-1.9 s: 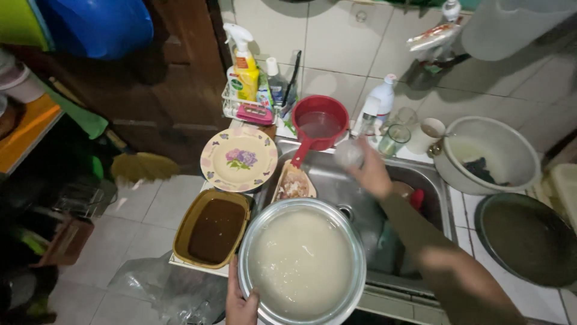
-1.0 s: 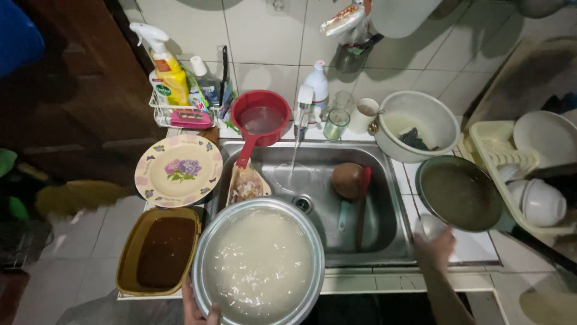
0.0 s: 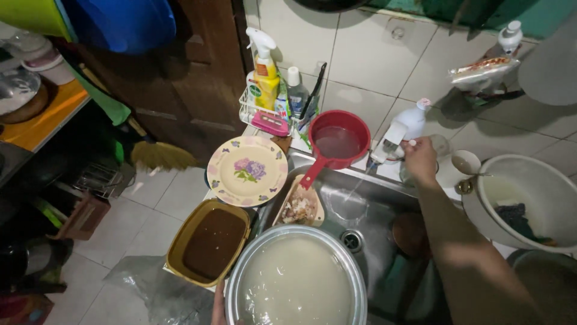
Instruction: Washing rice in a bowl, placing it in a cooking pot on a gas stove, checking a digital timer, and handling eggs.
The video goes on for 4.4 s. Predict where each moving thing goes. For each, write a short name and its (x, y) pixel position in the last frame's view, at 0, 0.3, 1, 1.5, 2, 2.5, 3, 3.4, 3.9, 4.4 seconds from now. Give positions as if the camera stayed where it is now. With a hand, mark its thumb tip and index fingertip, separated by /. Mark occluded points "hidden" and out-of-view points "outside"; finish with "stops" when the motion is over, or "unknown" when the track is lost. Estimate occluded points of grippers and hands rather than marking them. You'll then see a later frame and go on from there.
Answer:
metal rice pot: (297, 284) (304, 280) (315, 281) stops
left hand: (242, 312)/(218, 281) (250, 313)/(230, 272) (268, 305)/(245, 266) (265, 308)/(242, 270) (264, 307)/(243, 267) (265, 304)/(243, 265) stops
right hand: (405, 144)/(414, 140) (355, 215)/(352, 209) (293, 306)/(294, 298) (305, 293)/(308, 284) (282, 288)/(285, 284) (300, 269)/(300, 244) (299, 285)/(293, 246) (305, 269)/(291, 249) (306, 267)/(295, 256) (320, 258)/(299, 233)

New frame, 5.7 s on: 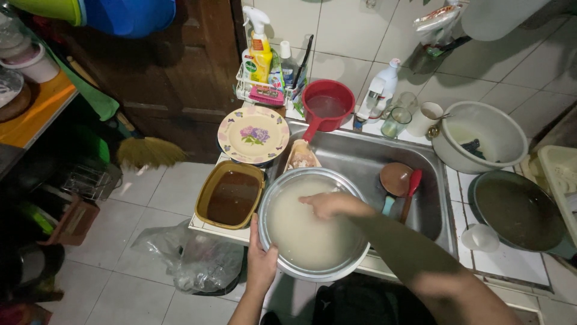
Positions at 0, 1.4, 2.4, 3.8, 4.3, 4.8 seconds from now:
faucet handle: (383, 107) (383, 107) (383, 107) (383, 107) (403, 108) (398, 110)
left hand: (279, 240)/(255, 215) (277, 244)/(252, 218) (266, 255)/(243, 226) (268, 251)/(245, 220) (267, 259)/(245, 226) (264, 264)/(243, 232)
right hand: (322, 217)/(301, 198) (333, 218)/(321, 205) (375, 109)/(369, 109) (340, 152)/(333, 160) (393, 121)/(399, 105) (402, 100)/(404, 103)

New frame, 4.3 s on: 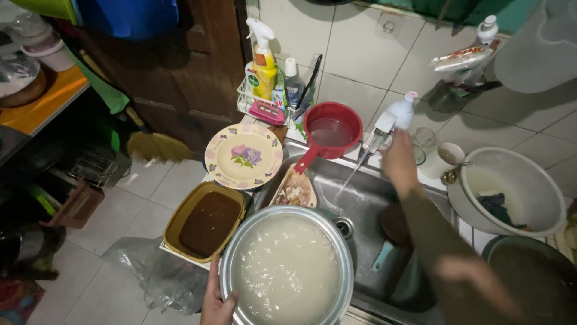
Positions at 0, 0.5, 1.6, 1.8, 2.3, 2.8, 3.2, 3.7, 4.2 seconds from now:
metal rice pot: (286, 268) (283, 272) (305, 308) outside outside hidden hidden hidden hidden
left hand: (235, 294)/(216, 255) (230, 300)/(213, 262) (250, 283)/(243, 241) (289, 292)/(294, 249) outside unknown
right hand: (383, 148)/(392, 132) (398, 123)/(400, 126) (381, 322)/(404, 297) outside outside unknown

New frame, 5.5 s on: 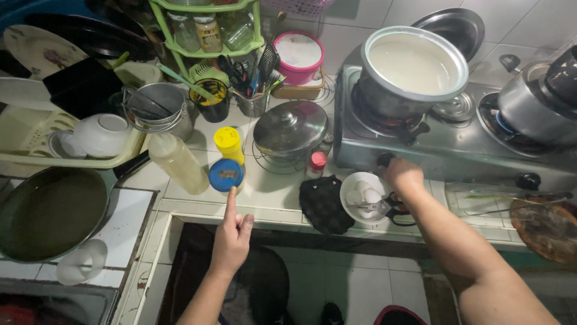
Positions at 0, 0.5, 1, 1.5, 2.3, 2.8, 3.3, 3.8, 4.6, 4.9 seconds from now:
domed metal pot lid with knob: (290, 127) (290, 127) (290, 127) (292, 120) (428, 49) (419, 48) (413, 51) stops
left hand: (252, 216)/(230, 187) (256, 223)/(235, 194) (265, 221)/(245, 195) (254, 226)/(230, 205) (285, 190)/(264, 167) (284, 190)/(262, 169) (277, 186)/(258, 162) (332, 210)/(317, 172) outside outside
right hand: (380, 168)/(393, 170) (381, 170)/(393, 173) (340, 151)/(340, 147) (282, 120)/(283, 110) (422, 41)/(432, 3) (419, 37)/(433, 7) (462, 55)/(473, 41) (447, 226)/(455, 198) outside outside

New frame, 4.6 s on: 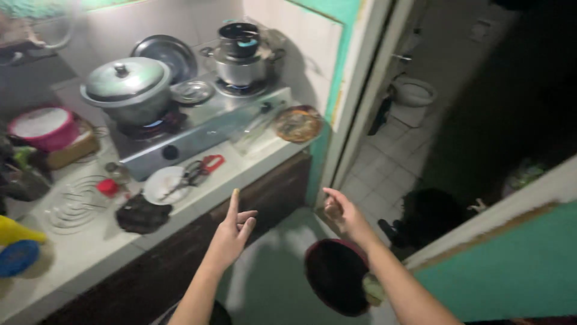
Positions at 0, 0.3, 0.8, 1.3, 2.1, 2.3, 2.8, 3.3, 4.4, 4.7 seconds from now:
left hand: (253, 220)/(232, 189) (310, 250)/(287, 216) (384, 322)/(361, 281) outside outside outside outside outside outside outside
right hand: (329, 206)/(326, 194) (389, 234)/(380, 212) (476, 291)/(465, 271) outside outside outside unknown

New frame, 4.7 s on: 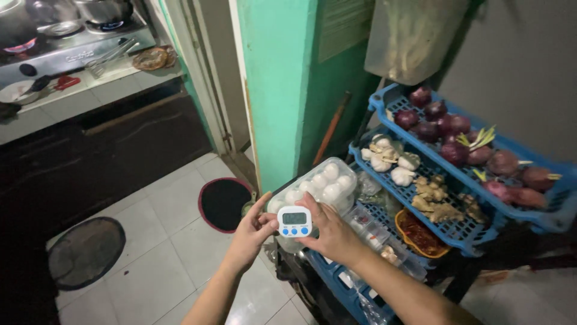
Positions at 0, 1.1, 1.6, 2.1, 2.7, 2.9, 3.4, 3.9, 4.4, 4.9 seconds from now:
small red plastic cutter: (67, 82) (67, 82) (67, 82) (67, 82) (67, 82) (67, 82) (67, 82) (67, 82) (61, 78) (50, 79)
left hand: (276, 221)/(269, 194) (206, 205)/(200, 185) (119, 203)/(121, 188) (28, 195)/(34, 185) outside/(2, 141) outside outside/(5, 101) outside (10, 111)/outside (15, 112)/outside

